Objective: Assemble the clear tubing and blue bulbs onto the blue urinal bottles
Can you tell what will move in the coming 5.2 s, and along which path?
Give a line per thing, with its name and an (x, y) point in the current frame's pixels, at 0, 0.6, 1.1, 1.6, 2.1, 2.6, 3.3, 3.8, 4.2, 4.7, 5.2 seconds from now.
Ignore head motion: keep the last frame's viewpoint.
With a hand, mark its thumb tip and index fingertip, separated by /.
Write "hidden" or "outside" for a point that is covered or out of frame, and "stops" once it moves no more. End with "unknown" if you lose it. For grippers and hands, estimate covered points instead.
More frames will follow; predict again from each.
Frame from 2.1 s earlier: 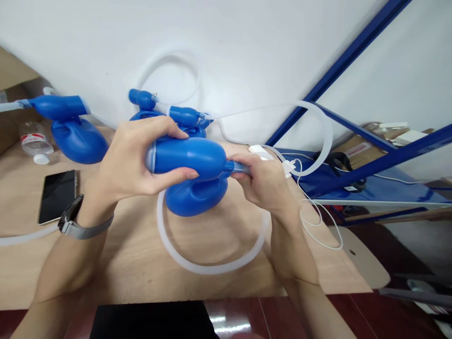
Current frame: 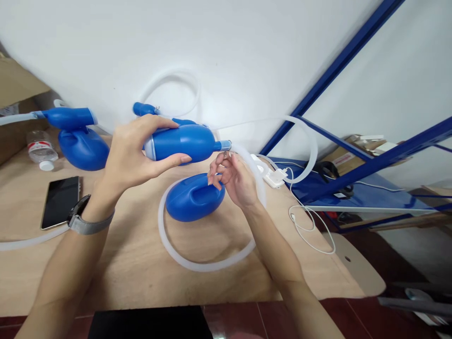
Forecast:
blue bulb with hook: (184, 144) (187, 147) (194, 148) (205, 150) (205, 149) (207, 152) (198, 144) (205, 156) stops
clear corrugated tube: (201, 267) (202, 267) (199, 263) (189, 224) (189, 225) (185, 223) (203, 234) (207, 236) (207, 237) (205, 238) (206, 243)
left hand: (191, 160)/(178, 132) (194, 163)/(183, 134) (194, 171)/(190, 139) (201, 167)/(199, 154) (197, 166)/(203, 157) (196, 168)/(205, 166) (192, 170)/(191, 140) (199, 179)/(200, 149) (200, 181)/(205, 152) (204, 176)/(204, 149) (206, 173)/(199, 144)
right hand: (232, 150)/(217, 163) (231, 153)/(227, 172) (225, 158)/(236, 175) (236, 157)/(250, 174) (235, 147)/(244, 170) (232, 157)/(245, 171) (238, 160)/(243, 147) (244, 162)/(240, 158) (241, 165)/(238, 165) (240, 156)/(234, 157) (235, 152)/(234, 151)

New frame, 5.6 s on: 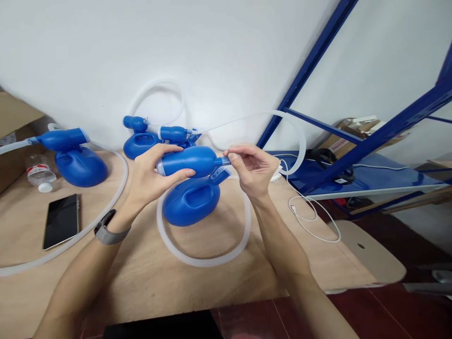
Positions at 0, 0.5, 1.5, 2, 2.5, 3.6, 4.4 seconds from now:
blue bulb with hook: (189, 162) (199, 167) (178, 171) (179, 178) (180, 177) (183, 168) (231, 146)
blue urinal bottle: (191, 202) (191, 202) (191, 202) (191, 202) (191, 202) (191, 202) (195, 217)
clear corrugated tube: (203, 264) (198, 277) (211, 286) (210, 287) (211, 289) outside (293, 236)
left hand: (196, 170)/(181, 152) (200, 163)/(189, 160) (188, 177)/(192, 163) (189, 174)/(190, 176) (194, 172)/(192, 172) (180, 165)/(175, 145) (187, 201)/(178, 176)
right hand: (229, 153)/(227, 153) (228, 154)/(224, 155) (203, 178)/(199, 170) (200, 180)/(194, 174) (201, 180)/(195, 174) (211, 194)/(208, 189) (208, 236)/(209, 198)

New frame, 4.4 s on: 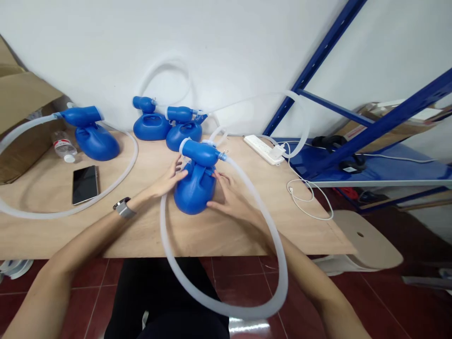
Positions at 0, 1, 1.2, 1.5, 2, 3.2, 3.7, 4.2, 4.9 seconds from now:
blue urinal bottle: (195, 187) (219, 150) stops
blue urinal bottle: (182, 135) (191, 133) (188, 136) (176, 160) (162, 175) (166, 171) stops
blue bulb with hook: (180, 114) (180, 114) (181, 116) (167, 137) (161, 150) (166, 150) (170, 149) (170, 150) (170, 154)
clear corrugated tube: (306, 120) (306, 120) (304, 117) (302, 125) (296, 125) stops
white ring cap with lid: (167, 114) (167, 114) (167, 116) (149, 136) (144, 150) hidden (151, 149) (153, 152) (146, 152)
left hand: (189, 172)/(182, 153) (187, 138)/(178, 124) (186, 142)/(176, 129) (177, 166)/(165, 149) (160, 151)/(152, 140) (154, 137)/(159, 145) (155, 143)/(155, 145) (155, 163)/(152, 154) (157, 164)/(146, 151)
right hand: (206, 204)/(209, 173) (255, 248)/(242, 232) (230, 231)/(216, 215) (188, 177)/(182, 154) (164, 160)/(158, 137) (167, 157)/(158, 142) (170, 155)/(166, 136) (170, 158)/(165, 141) (171, 160)/(163, 144)

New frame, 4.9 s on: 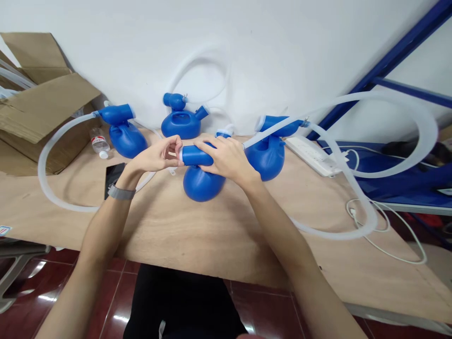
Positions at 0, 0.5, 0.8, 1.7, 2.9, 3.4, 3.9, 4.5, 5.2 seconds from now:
blue urinal bottle: (203, 182) (203, 182) (203, 182) (203, 182) (203, 182) (207, 180) (214, 181) (225, 183) (236, 188)
blue bulb with hook: (201, 155) (205, 156) (207, 155) (203, 154) (206, 154) (203, 153) (172, 145) (189, 158) (188, 162)
clear corrugated tube: (429, 130) (429, 130) (429, 130) (428, 134) (412, 154) outside stops
white ring cap with lid: (180, 155) (174, 163) (171, 171) stops
white ring cap with lid: (225, 132) (225, 132) (225, 132) (225, 132) (225, 132) (225, 132) (223, 131) (222, 134) (211, 135)
left hand: (188, 169)/(176, 153) (170, 167)/(172, 161) (182, 153)/(183, 147) (202, 166)/(204, 141) (208, 165)/(207, 141) (203, 166)/(204, 142) (175, 154)/(171, 146) (196, 151)/(197, 136) (201, 119)/(205, 127)
right hand: (201, 163)/(194, 144) (209, 169)/(203, 138) (231, 154)/(227, 144) (233, 155)/(229, 148) (219, 152)/(244, 156) (223, 170)/(223, 150) (213, 181)/(209, 157) (216, 169)/(216, 143) (222, 176)/(217, 141)

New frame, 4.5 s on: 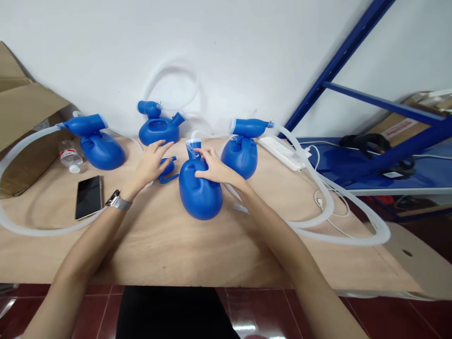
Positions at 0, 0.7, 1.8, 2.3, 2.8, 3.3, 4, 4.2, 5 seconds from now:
blue urinal bottle: (201, 189) (211, 193) (217, 198) (217, 183) (217, 183) (217, 183) (217, 183) (210, 184) (207, 190)
blue bulb with hook: (164, 167) (161, 172) (161, 172) (155, 173) (161, 177) (164, 195) (171, 198) (168, 202) (168, 202)
white ring cap with lid: (143, 183) (143, 183) (143, 183) (144, 181) (149, 179) (151, 191) (162, 188) stops
white ring cap with lid: (194, 141) (185, 142) (173, 156) (161, 164) (149, 172) (138, 180) (148, 180) (149, 178) (170, 161)
left hand: (173, 159)/(173, 144) (174, 128)/(180, 135) (175, 161)/(157, 171) (144, 165)/(143, 176) (148, 169)/(145, 179) (144, 173)/(157, 174) (152, 186)/(150, 182) (150, 184)/(147, 169) (173, 161)/(182, 152)
right hand: (193, 176)/(192, 149) (199, 182)/(194, 148) (209, 189)/(184, 168) (168, 182)/(163, 160) (161, 187)/(164, 169) (162, 202)/(161, 181) (172, 192)/(172, 176) (200, 172)/(206, 153) (200, 182)/(190, 169)

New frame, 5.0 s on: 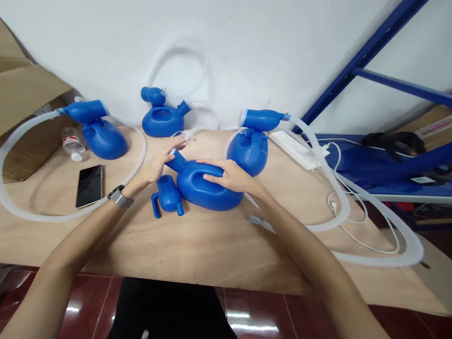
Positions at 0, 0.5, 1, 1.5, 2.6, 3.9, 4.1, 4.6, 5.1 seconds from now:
blue bulb with hook: (169, 194) (169, 194) (169, 194) (169, 194) (176, 179) (205, 155) (210, 156) (222, 169) (210, 174)
white ring cap with lid: (165, 177) (165, 177) (165, 177) (165, 177) (157, 167) hidden hidden hidden (201, 173)
white ring cap with lid: (172, 153) (172, 158) (166, 161) (165, 161) (165, 153) (165, 153) (165, 153) (165, 153) hidden
left hand: (174, 153)/(184, 143) (172, 164)/(188, 148) (165, 151)/(168, 141) (156, 157)/(148, 145) (147, 163)/(160, 156) (192, 148)/(200, 140) (195, 152)/(206, 143) (207, 161)/(219, 158) (205, 179)/(212, 162)
right hand: (202, 176)/(192, 162) (202, 177)/(193, 164) (199, 179)/(192, 166) (200, 179)/(191, 164) (177, 194)/(181, 167) (207, 151)/(200, 144) (208, 154)/(204, 156) (217, 167)/(218, 172) (220, 150)/(221, 169)

